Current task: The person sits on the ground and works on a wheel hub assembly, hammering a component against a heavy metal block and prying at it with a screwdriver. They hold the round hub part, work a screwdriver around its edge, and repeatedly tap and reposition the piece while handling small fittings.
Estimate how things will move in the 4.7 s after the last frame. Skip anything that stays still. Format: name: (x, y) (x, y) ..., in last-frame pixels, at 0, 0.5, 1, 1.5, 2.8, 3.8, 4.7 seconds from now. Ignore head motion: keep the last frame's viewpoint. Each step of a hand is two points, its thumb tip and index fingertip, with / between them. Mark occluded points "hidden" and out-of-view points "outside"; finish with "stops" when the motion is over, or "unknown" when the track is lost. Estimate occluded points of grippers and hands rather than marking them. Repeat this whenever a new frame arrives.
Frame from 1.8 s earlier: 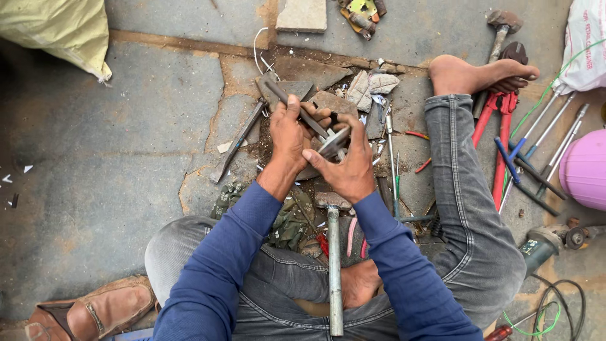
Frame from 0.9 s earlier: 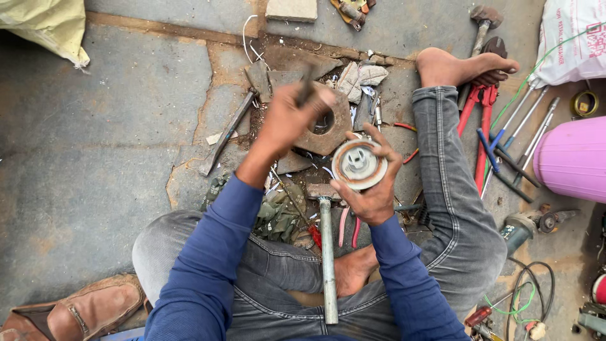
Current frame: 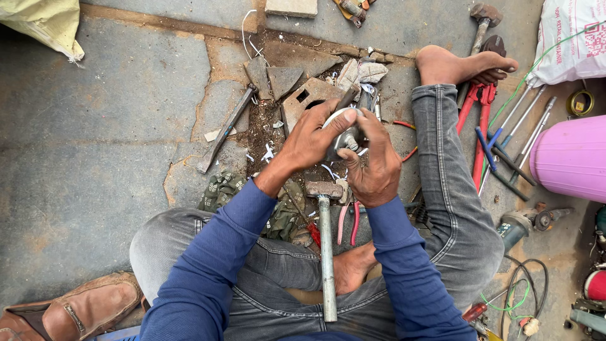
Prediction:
round metal hub disc: (343, 134) (347, 125) (341, 126) (317, 104) hidden (294, 198) (294, 198)
dark steel punch rod: (345, 99) (342, 102) (341, 106) hidden hidden (306, 143) (300, 137)
small metal fitting: (347, 143) (358, 141) (357, 136) hidden (344, 143) (324, 149) (323, 144)
left hand: (351, 115)/(353, 116) (359, 118)/(352, 104) (357, 124)/(349, 99) (330, 102)/(324, 87) (276, 171)/(277, 156) (318, 155)/(314, 149) (319, 149)/(323, 142)
right hand: (339, 152)/(362, 120) (354, 152)/(363, 130) (351, 138)/(353, 150) (402, 133)/(387, 151) (349, 143)/(351, 141) (334, 149)/(332, 143) (327, 149)/(329, 148)

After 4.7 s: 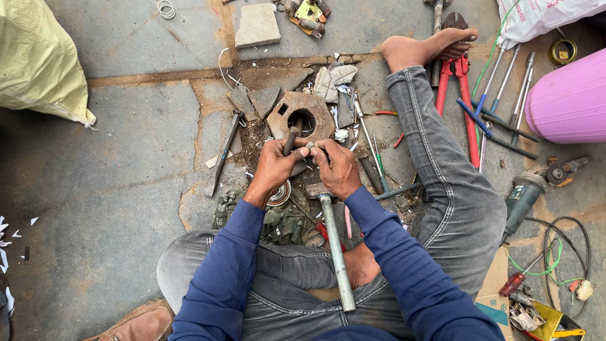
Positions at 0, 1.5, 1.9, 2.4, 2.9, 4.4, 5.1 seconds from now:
dark steel punch rod: (289, 144) (289, 150) (308, 166) (313, 167) (297, 157) (303, 163) (303, 163)
small metal fitting: (310, 145) (308, 151) (327, 171) (328, 172) (319, 161) (328, 170) (328, 168)
left hand: (308, 151)/(310, 144) (307, 157)/(307, 151) (324, 177)/(324, 170) (325, 177)/(325, 172) (315, 164)/(317, 159) (326, 174)/(327, 167) (325, 173)/(325, 166)
right hand: (313, 148)/(315, 147) (402, 149)/(401, 143) (330, 179)/(329, 174) (331, 177)/(331, 179) (388, 155)/(390, 151) (327, 175)/(332, 165) (334, 173)/(333, 163)

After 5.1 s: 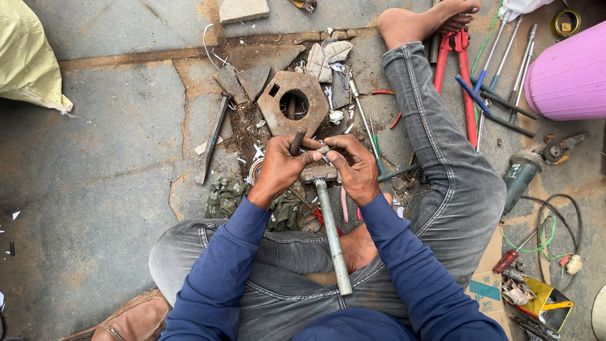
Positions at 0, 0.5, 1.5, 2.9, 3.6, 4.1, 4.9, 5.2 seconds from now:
hammer with metal pipe handle: (330, 226) (330, 226) (330, 226) (330, 226) (330, 226) (330, 226) (336, 212) (323, 173)
dark steel punch rod: (296, 145) (301, 146) (303, 149) hidden (273, 193) stops
small metal fitting: (323, 150) (324, 151) (323, 153) (335, 148) (328, 152) (295, 138) (282, 130) (281, 130)
left hand: (319, 155)/(319, 148) (321, 155)/(320, 149) (320, 155)/(319, 145) (293, 166)/(291, 162) (330, 162)/(324, 147) (293, 140)/(293, 133) (280, 132)/(277, 126) (279, 131)/(278, 123)
right hand: (329, 155)/(328, 144) (325, 154)/(330, 149) (327, 155)/(330, 150) (341, 144)/(334, 140) (336, 148)/(331, 146) (332, 172)/(332, 166) (320, 211)/(323, 196) (315, 177)/(318, 145)

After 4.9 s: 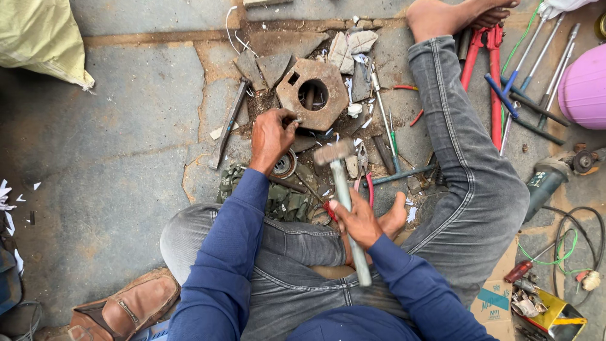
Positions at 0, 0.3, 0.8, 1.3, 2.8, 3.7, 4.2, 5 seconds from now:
hammer with metal pipe handle: (347, 208) (337, 168) (329, 162) (326, 165) (336, 202) stops
small metal fitting: (299, 120) (298, 120) (299, 122) hidden (312, 133) (325, 145) (327, 145) (334, 142)
left hand: (296, 122)/(294, 116) (296, 121)/(295, 113) (295, 121)/(295, 116) (291, 124)/(291, 116) (310, 138)/(319, 131) (319, 150)/(323, 138) (320, 151)/(322, 140) (323, 145)/(323, 141)
right hand: (331, 205)/(335, 190) (329, 171)/(335, 139) (326, 167)/(328, 135) (322, 166)/(323, 132) (325, 192)/(328, 194) (327, 153)/(331, 141) (330, 153)/(332, 137) (342, 143)/(337, 141)

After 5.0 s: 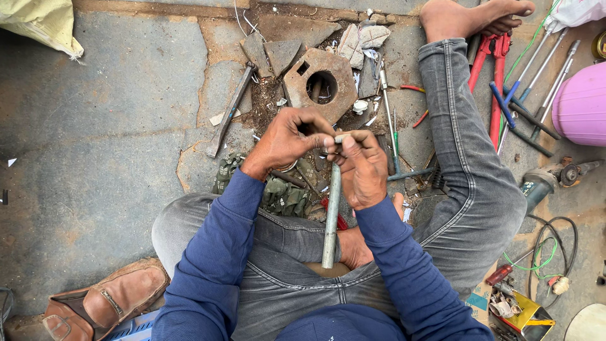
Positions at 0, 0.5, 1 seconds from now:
small metal fitting: (342, 138) (357, 110) hidden
left hand: (330, 140)/(331, 136) (304, 104)/(303, 104) (286, 93)/(285, 93)
right hand: (350, 140)/(345, 138) (355, 109)/(361, 112) (347, 119)/(345, 117)

